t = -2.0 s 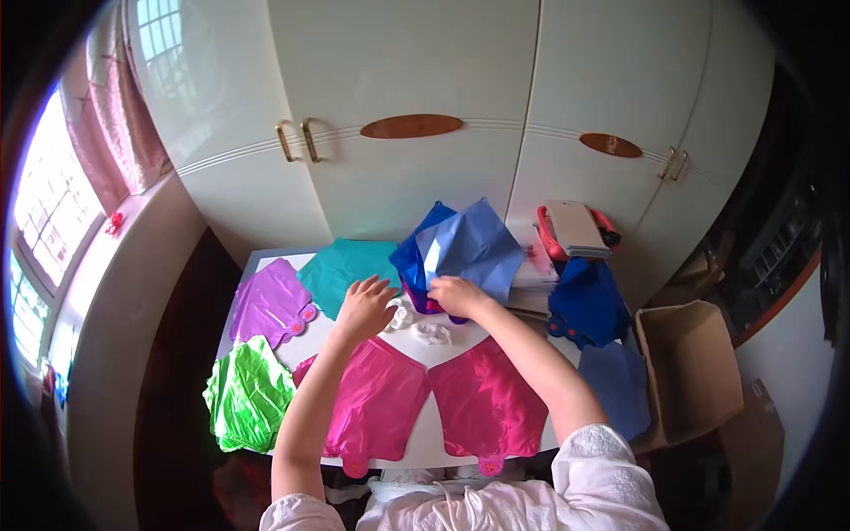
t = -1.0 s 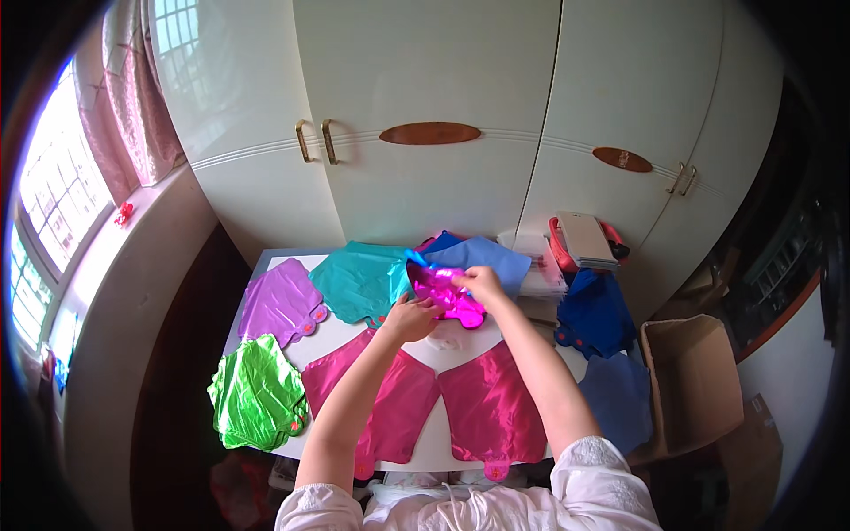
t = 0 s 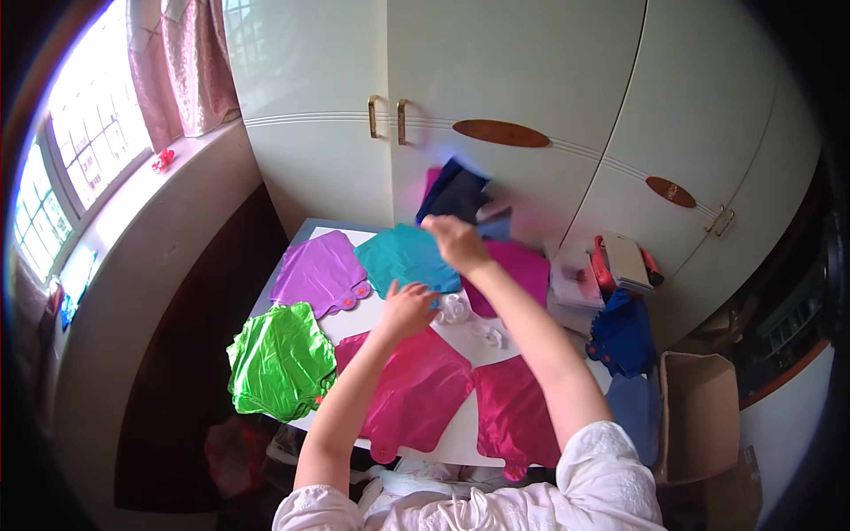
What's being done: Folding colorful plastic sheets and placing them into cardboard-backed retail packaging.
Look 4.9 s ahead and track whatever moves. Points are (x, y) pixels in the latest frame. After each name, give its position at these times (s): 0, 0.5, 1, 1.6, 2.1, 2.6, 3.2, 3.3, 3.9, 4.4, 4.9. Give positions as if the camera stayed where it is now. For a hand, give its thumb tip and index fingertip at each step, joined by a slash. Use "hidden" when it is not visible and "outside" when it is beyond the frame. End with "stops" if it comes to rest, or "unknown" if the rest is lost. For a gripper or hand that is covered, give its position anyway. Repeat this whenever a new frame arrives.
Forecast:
stack of foil sheets with light blue top: (458, 199) (433, 263) (430, 262) (484, 201) (346, 258) (338, 265) (337, 260) (344, 256) (374, 169) (298, 343) (287, 353)
teal foil sheet: (405, 260) (405, 260) (369, 259) (482, 202) hidden hidden hidden hidden hidden hidden hidden
light purple foil sheet: (320, 272) (320, 272) (320, 272) (320, 272) (320, 272) (320, 272) (300, 294) (307, 288) (370, 167) hidden hidden
left hand: (437, 313)/(435, 294) (379, 319)/(376, 307) (390, 308)/(387, 291) (403, 309)/(409, 297) (311, 313)/(297, 294) (303, 331)/(286, 307) (315, 316)/(310, 303) (318, 316)/(313, 302) (320, 314)/(312, 298) (264, 385)/(255, 364) (252, 386)/(246, 368)
right hand: (435, 232)/(426, 224) (398, 305)/(402, 304) (399, 290)/(402, 287) (517, 188)/(519, 189) (328, 299)/(329, 298) (322, 316)/(327, 315) (324, 289)/(326, 286) (331, 276)/(334, 272) (393, 163)/(397, 166) (305, 404)/(307, 401) (301, 416)/(303, 413)

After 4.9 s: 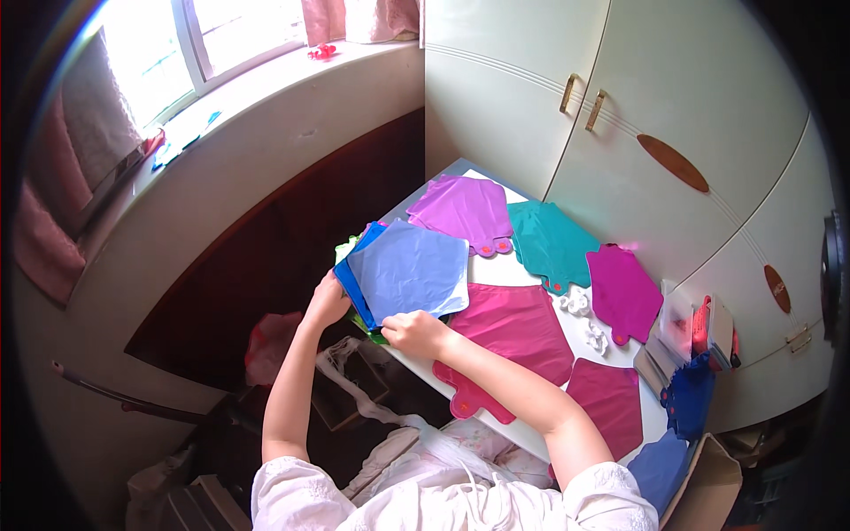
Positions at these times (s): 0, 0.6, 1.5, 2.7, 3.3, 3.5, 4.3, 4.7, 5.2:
stack of foil sheets with light blue top: (405, 272) (411, 263) (490, 362) (592, 420) (576, 424) (566, 431) (567, 442) (564, 438) (571, 436)
shiny green foil sheet: (356, 295) (376, 301) hidden hidden hidden hidden hidden hidden hidden
left hand: (351, 289)/(353, 270) (378, 329)/(374, 310) (450, 400)/(454, 393) (558, 423)/(567, 398) (525, 466)/(529, 467) (532, 477)/(534, 483) (526, 475)/(524, 486) (531, 454)/(532, 475) (541, 469)/(540, 484)
right hand: (392, 338)/(394, 336) (400, 296)/(397, 289) (457, 442)/(454, 430) (628, 437)/(643, 425) (610, 407)/(625, 391) (605, 420)/(620, 402) (615, 383)/(614, 397) (610, 381)/(608, 388) (614, 381)/(615, 386)

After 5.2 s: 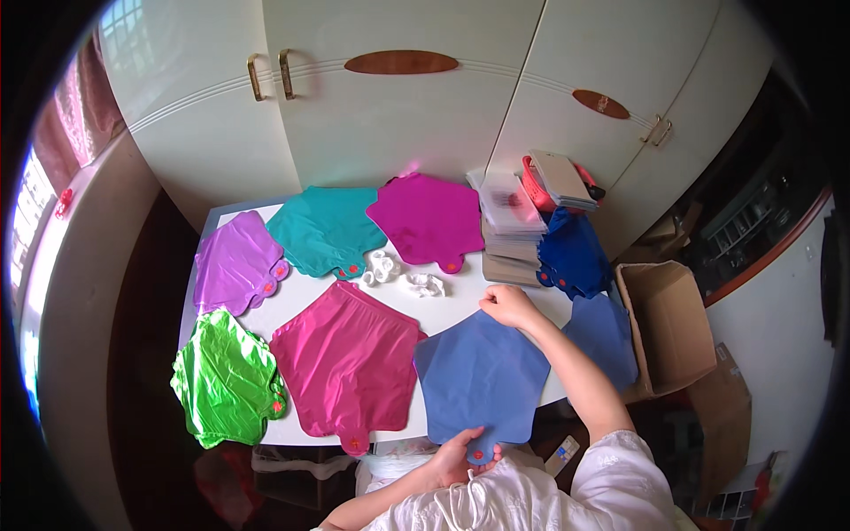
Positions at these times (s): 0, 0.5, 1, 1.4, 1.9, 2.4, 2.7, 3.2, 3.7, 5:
stack of foil sheets with light blue top: (481, 380) (478, 377) (482, 371) (476, 365) (479, 361) (481, 362) (483, 362) (489, 363) stops
left hand: (480, 428)/(493, 437) (483, 434)/(493, 447) (485, 427)/(492, 436) (481, 417)/(491, 428) (482, 414)/(494, 426) (438, 380)/(437, 368) (435, 363)/(418, 363) (453, 374)/(439, 378) (460, 373)/(450, 361) (471, 360)/(463, 358)
right hand: (481, 302)/(486, 304) (479, 303)/(487, 305) (492, 308)/(504, 312) (512, 329)/(522, 323) (472, 358)/(472, 341) (474, 359)/(469, 340) (473, 359)/(462, 338) (471, 362)/(461, 338) (469, 364)/(458, 334) (475, 356)/(469, 334)

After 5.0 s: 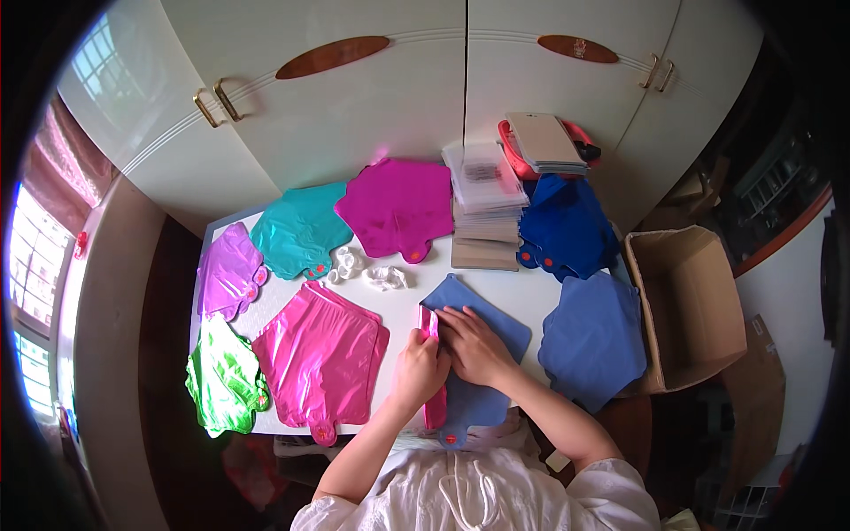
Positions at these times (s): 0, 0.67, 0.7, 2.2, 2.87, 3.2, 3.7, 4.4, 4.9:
left hand: (443, 353)/(435, 350) (428, 376)/(430, 334) (428, 378)/(430, 332) (431, 352)/(426, 304) (436, 390)/(431, 328) (440, 415)/(429, 341) (440, 384)/(432, 310) (441, 385)/(430, 311) (391, 294)/(393, 282)
right hand: (447, 348)/(441, 325) (456, 334)/(459, 331) (456, 334)/(459, 331) (448, 358)/(450, 331) (445, 375)/(451, 331) (445, 394)/(451, 330) (449, 412)/(454, 331) stops

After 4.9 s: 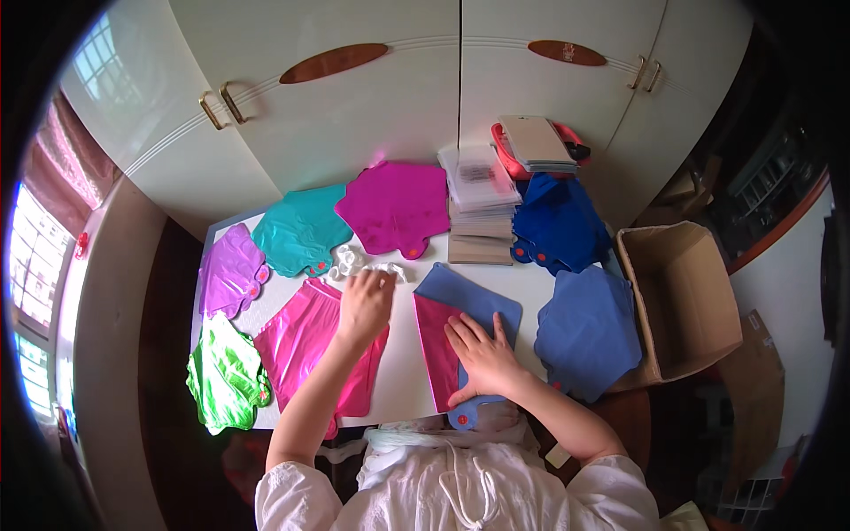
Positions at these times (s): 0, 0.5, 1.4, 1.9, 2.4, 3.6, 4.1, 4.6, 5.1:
left hand: (390, 290)/(392, 278) (396, 290)/(390, 281) (420, 324)/(412, 292) (425, 359)/(417, 291) (432, 397)/(427, 318) (435, 385)/(446, 319) (441, 384)/(445, 317) stops

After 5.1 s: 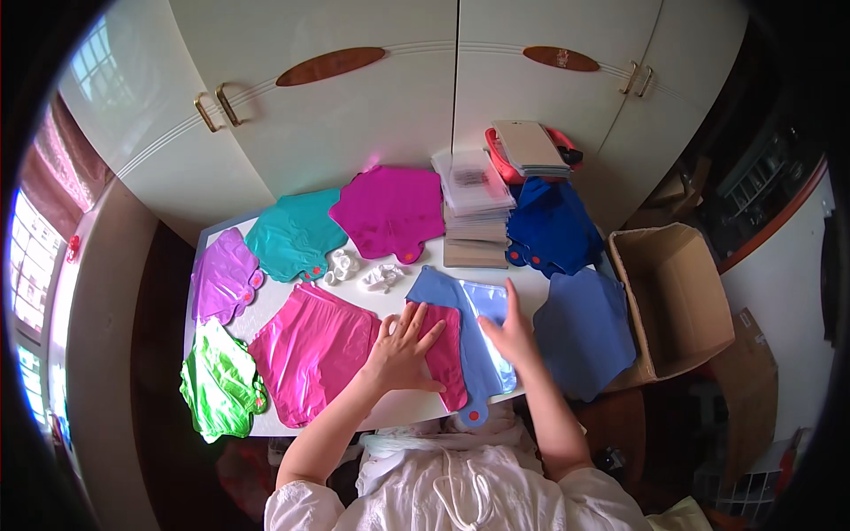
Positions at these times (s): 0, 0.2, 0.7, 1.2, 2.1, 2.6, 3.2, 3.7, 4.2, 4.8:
left hand: (442, 387)/(440, 321) (442, 387)/(442, 321) (442, 391)/(454, 326) (443, 391)/(456, 325) (440, 327)/(428, 319) (439, 312)/(430, 311) (437, 319)/(430, 315) stops
right hand: (481, 319)/(509, 281) (479, 301)/(504, 260) (485, 306)/(505, 275) (486, 344)/(498, 326) (458, 357)/(460, 329) (457, 358)/(455, 331) (453, 361)/(449, 335) (455, 365)/(453, 340) stops

